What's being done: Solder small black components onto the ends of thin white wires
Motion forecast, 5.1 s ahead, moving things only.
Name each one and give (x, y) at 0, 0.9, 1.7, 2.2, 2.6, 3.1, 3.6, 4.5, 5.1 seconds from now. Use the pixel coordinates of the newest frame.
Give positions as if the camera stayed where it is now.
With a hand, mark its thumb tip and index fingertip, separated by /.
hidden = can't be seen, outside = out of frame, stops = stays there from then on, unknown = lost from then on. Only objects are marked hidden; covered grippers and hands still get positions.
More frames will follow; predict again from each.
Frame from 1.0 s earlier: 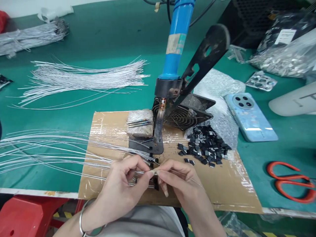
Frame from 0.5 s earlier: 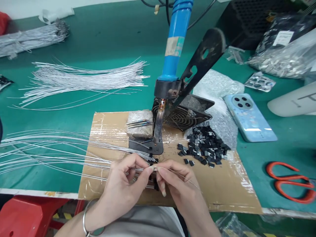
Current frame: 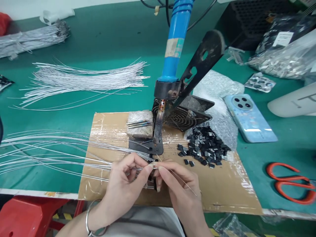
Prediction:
thin silver solder wire: (181, 178) (182, 177) (182, 179) (183, 179) (184, 179) (186, 175) (186, 177) (221, 189) (224, 191)
left hand: (151, 165)/(148, 176) (150, 163)/(149, 173) (150, 163)/(150, 172) (149, 163)/(150, 171) (148, 165)/(150, 172) (150, 170)/(152, 177) (149, 169)/(149, 176) (147, 162)/(149, 165) (148, 162)/(149, 165)
right hand: (160, 169)/(155, 167) (163, 163)/(156, 161) (162, 163)/(155, 163) (157, 167)/(155, 167) (157, 169)/(155, 170) (160, 171)/(159, 176) (161, 170)/(158, 173) (198, 170)/(196, 164) (196, 166)/(195, 168)

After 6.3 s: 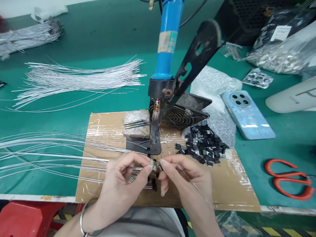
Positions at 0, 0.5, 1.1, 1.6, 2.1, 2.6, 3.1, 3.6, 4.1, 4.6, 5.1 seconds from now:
pair of thin white wires: (79, 157) (80, 157) (79, 157) (79, 154) (79, 153) (78, 153) (79, 149) (80, 147) (80, 146) (79, 146) (78, 146)
small black component: (160, 166) (156, 164) (158, 167) (155, 159) (154, 157) (152, 154) (150, 148) stops
thin silver solder wire: (192, 182) (188, 184) (187, 187) (193, 183) (190, 182) (192, 190) (191, 183) (186, 174) stops
left hand: (149, 166)/(150, 173) (151, 167)/(151, 175) (150, 165)/(151, 173) (149, 160)/(150, 166) (148, 158)/(149, 164) (148, 156)/(150, 161) (147, 151)/(149, 156) (147, 147)/(149, 152) stops
right hand: (160, 160)/(161, 164) (157, 160)/(160, 171) (165, 163)/(162, 163) (207, 185)/(178, 168) (201, 172)/(178, 169) (171, 164)/(175, 177) (164, 161)/(172, 173) (165, 153)/(171, 165) stops

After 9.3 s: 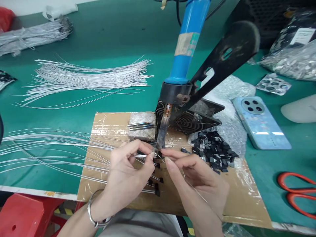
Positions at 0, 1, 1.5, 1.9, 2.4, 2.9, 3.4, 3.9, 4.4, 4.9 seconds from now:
pair of thin white wires: (81, 145) (80, 146) (81, 146) (82, 146) (83, 146) (78, 150) (72, 148) stops
pair of thin white wires: (80, 103) (80, 103) (80, 103) (80, 103) (80, 103) (80, 103) (80, 103) (73, 104) (60, 140) (81, 156)
small black component: (159, 154) (159, 154) (158, 154) (159, 154) (159, 153) (140, 187) (138, 191) stops
thin silver solder wire: (192, 186) (192, 186) (191, 186) (191, 185) (190, 184) (231, 172) (234, 176) (232, 176) (197, 197) (187, 198)
left hand: (151, 155)/(154, 161) (152, 155)/(155, 160) (151, 155)/(154, 160) (152, 154)/(153, 159) (152, 152)/(152, 157) (144, 163)/(150, 162) (106, 100)/(107, 100) (98, 100)/(103, 99) (100, 158)/(97, 164) (114, 165)/(111, 172)
right hand: (167, 160)/(172, 173) (167, 160)/(171, 172) (167, 160)/(170, 173) (167, 159)/(170, 171) (167, 158)/(171, 171) (246, 166)/(215, 163) (253, 172)/(219, 168) (242, 172)/(219, 171) (202, 182)/(186, 180) (161, 181)/(162, 192)

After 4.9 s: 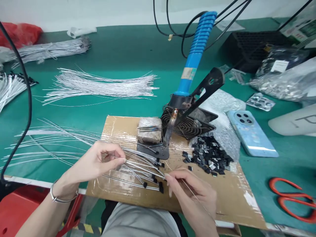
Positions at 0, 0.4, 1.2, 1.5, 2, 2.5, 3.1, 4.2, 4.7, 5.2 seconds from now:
pair of thin white wires: (99, 149) (97, 152) (95, 154) (95, 149) (97, 149) (98, 149) (97, 149) (97, 156) stops
thin silver solder wire: (190, 190) (189, 192) (176, 189) (180, 188) (188, 187) (188, 184) (189, 181) stops
left hand: (126, 159)/(123, 166) (132, 164)/(128, 171) (156, 176)/(156, 183) (155, 166)/(151, 174) (157, 168)/(152, 175) (157, 169)/(153, 178) (157, 171)/(153, 180) (156, 165)/(155, 174) (157, 167)/(156, 176) (157, 169)/(156, 177)
right hand: (167, 175)/(167, 185) (171, 170)/(165, 180) (163, 177)/(163, 187) (210, 168)/(191, 173) (166, 173)/(161, 169) (165, 172)/(161, 172) (166, 173)/(161, 177) (166, 171)/(161, 170) (166, 172)/(163, 172) (168, 174)/(164, 176)

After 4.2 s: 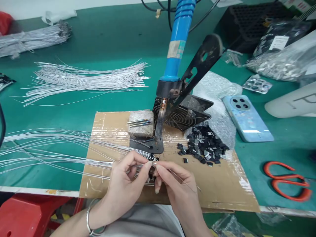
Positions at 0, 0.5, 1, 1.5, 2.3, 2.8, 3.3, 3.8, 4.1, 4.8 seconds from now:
small black component: (185, 160) (185, 160) (185, 160) (185, 160) (185, 160) (186, 159) (186, 158) (184, 161) (176, 163) (158, 165)
thin silver solder wire: (181, 178) (182, 178) (182, 177) (183, 177) (184, 178) (210, 186) (211, 187) (215, 182) (207, 183) (191, 184)
left hand: (148, 163)/(148, 171) (149, 165)/(149, 173) (149, 166)/(149, 175) (150, 168)/(150, 176) (151, 167)/(151, 174) (149, 162)/(151, 167) (149, 163)/(152, 167) (151, 164)/(151, 167) (149, 164)/(150, 169) (153, 165)/(154, 172)
right hand: (158, 168)/(154, 167) (159, 169)/(156, 169) (160, 171)/(157, 173) (161, 170)/(159, 173) (163, 169)/(158, 171) (191, 166)/(181, 162) (189, 159)/(189, 159) (185, 164)/(187, 161) (178, 164)/(178, 161) (161, 164)/(158, 158)

